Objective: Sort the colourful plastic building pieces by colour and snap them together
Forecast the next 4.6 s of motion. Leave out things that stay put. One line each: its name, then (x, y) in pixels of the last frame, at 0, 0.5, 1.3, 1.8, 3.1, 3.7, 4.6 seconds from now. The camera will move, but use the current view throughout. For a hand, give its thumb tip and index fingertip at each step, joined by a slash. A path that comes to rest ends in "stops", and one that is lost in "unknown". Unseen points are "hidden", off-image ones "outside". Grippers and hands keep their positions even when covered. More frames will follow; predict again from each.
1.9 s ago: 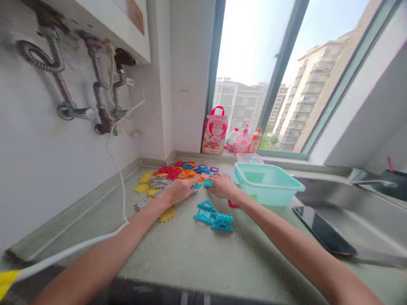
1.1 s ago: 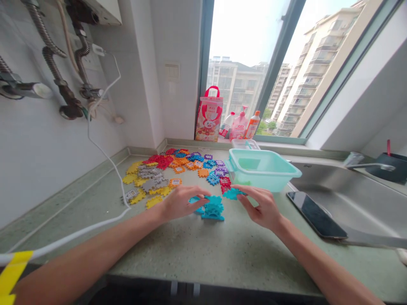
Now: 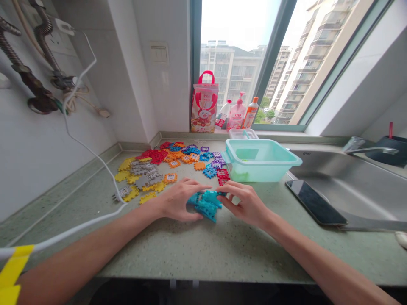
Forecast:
stack of teal building pieces: (207, 208) (211, 211) (206, 204) (204, 202) (197, 194) (198, 191) (196, 194)
teal building piece: hidden hidden hidden hidden (207, 179) (210, 174) (201, 190)
blue building piece: (209, 171) (209, 171) (209, 171) (209, 171) (216, 179) (225, 193) (225, 193)
left hand: (201, 218)/(213, 190) (205, 222)/(215, 195) (201, 218)/(208, 197) (200, 217)/(202, 197) (195, 206)/(201, 189) (196, 203)/(198, 187) (196, 212)/(201, 183)
right hand: (220, 195)/(215, 195) (216, 199)/(211, 198) (209, 171)/(206, 169) (205, 163)/(203, 163) (209, 184)/(208, 181) (213, 170)/(212, 172) (200, 198)/(193, 190)

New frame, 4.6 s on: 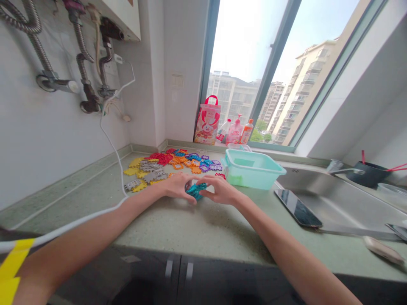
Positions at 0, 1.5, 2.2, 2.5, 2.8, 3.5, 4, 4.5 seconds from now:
stack of teal building pieces: (196, 191) (198, 190) (199, 185) (216, 163) (246, 152) hidden hidden hidden
small bunch of teal building pieces: hidden (175, 201) (175, 201) (175, 201) (175, 201) (175, 201) (198, 207) (207, 196)
left hand: (195, 205)/(201, 183) (191, 198)/(190, 187) (193, 195)/(199, 174) (184, 177)/(186, 163) (183, 179)/(184, 166) (171, 171)/(171, 171) (195, 191)/(188, 190) (184, 167)/(180, 166)
right hand: (200, 192)/(195, 186) (199, 200)/(199, 174) (202, 197)/(199, 169) (218, 173)/(221, 147) (245, 158)/(258, 138) (214, 178)/(208, 174) (199, 199)/(197, 188) (208, 189)/(202, 172)

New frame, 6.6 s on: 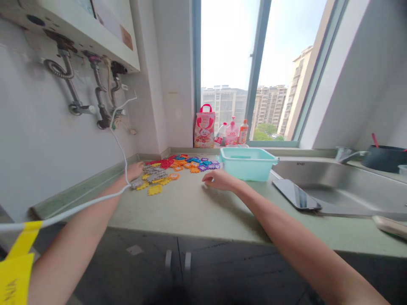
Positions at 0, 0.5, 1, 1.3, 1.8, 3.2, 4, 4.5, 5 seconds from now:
bunch of yellow building pieces: hidden hidden (114, 187) (106, 197) (133, 217) (190, 186) (191, 184) (193, 180) (196, 175)
right hand: (209, 182)/(203, 184) (209, 180)/(203, 181) (210, 179)/(205, 180) (209, 181)/(202, 178) (209, 182)/(203, 182) (200, 197)/(200, 187) (201, 196)/(199, 193) (202, 195)/(197, 189) (200, 183)/(197, 178)

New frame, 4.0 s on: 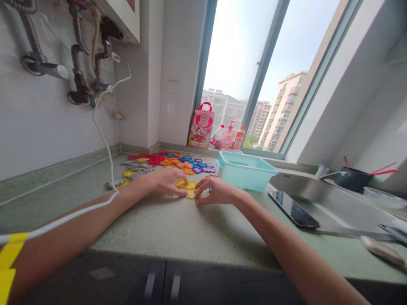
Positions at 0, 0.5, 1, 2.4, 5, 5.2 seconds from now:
bunch of yellow building pieces: (189, 190) (190, 185) (198, 181) hidden hidden hidden
left hand: (186, 195)/(187, 186) (187, 195)/(186, 186) (183, 202)/(192, 178) (175, 192)/(167, 185) (179, 181)/(181, 179) (179, 181)/(184, 176)
right hand: (197, 204)/(195, 201) (199, 203)/(193, 196) (197, 188)/(195, 182) (240, 149)/(237, 155) unknown

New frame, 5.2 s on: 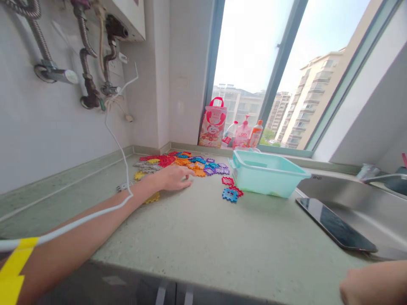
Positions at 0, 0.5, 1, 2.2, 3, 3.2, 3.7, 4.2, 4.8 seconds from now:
yellow building piece: (153, 198) (153, 198) (153, 198) (162, 195) (202, 207) (202, 208) (206, 213) stops
yellow frame building piece: hidden hidden (160, 180) (164, 183) (201, 190) (200, 191) (210, 187) (204, 189) (209, 185)
yellow building piece: (153, 161) (153, 161) hidden hidden hidden hidden (156, 160) (169, 162) (191, 165)
left hand: (189, 181)/(195, 175) (190, 181)/(195, 175) (172, 159)/(171, 157) (153, 161)/(155, 157) (155, 163)/(153, 161) (159, 161)/(153, 162) (160, 163)/(153, 157) unknown

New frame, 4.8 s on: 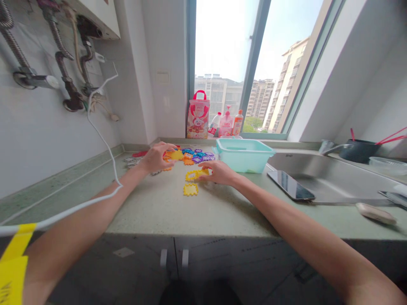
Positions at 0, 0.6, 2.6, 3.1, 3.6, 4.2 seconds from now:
yellow frame building piece: (198, 174) (205, 160) (195, 178) (196, 179) (196, 178) (199, 177)
yellow building piece: (176, 155) (193, 177) hidden hidden hidden hidden
yellow building piece: hidden hidden (134, 171) (160, 176) (167, 174) (167, 174)
yellow building piece: (130, 181) (130, 181) (130, 181) (130, 181) (140, 186) (172, 181)
left hand: (174, 160)/(175, 150) (192, 181)/(194, 179) (145, 173)/(131, 169) (164, 175)/(150, 175) (151, 184)/(151, 179) (175, 175)/(169, 172)
right hand: (199, 178)/(197, 167) (199, 163)/(204, 159) (194, 182)/(193, 180) (194, 193)/(191, 180) (194, 193)/(193, 181) (200, 182)/(196, 178)

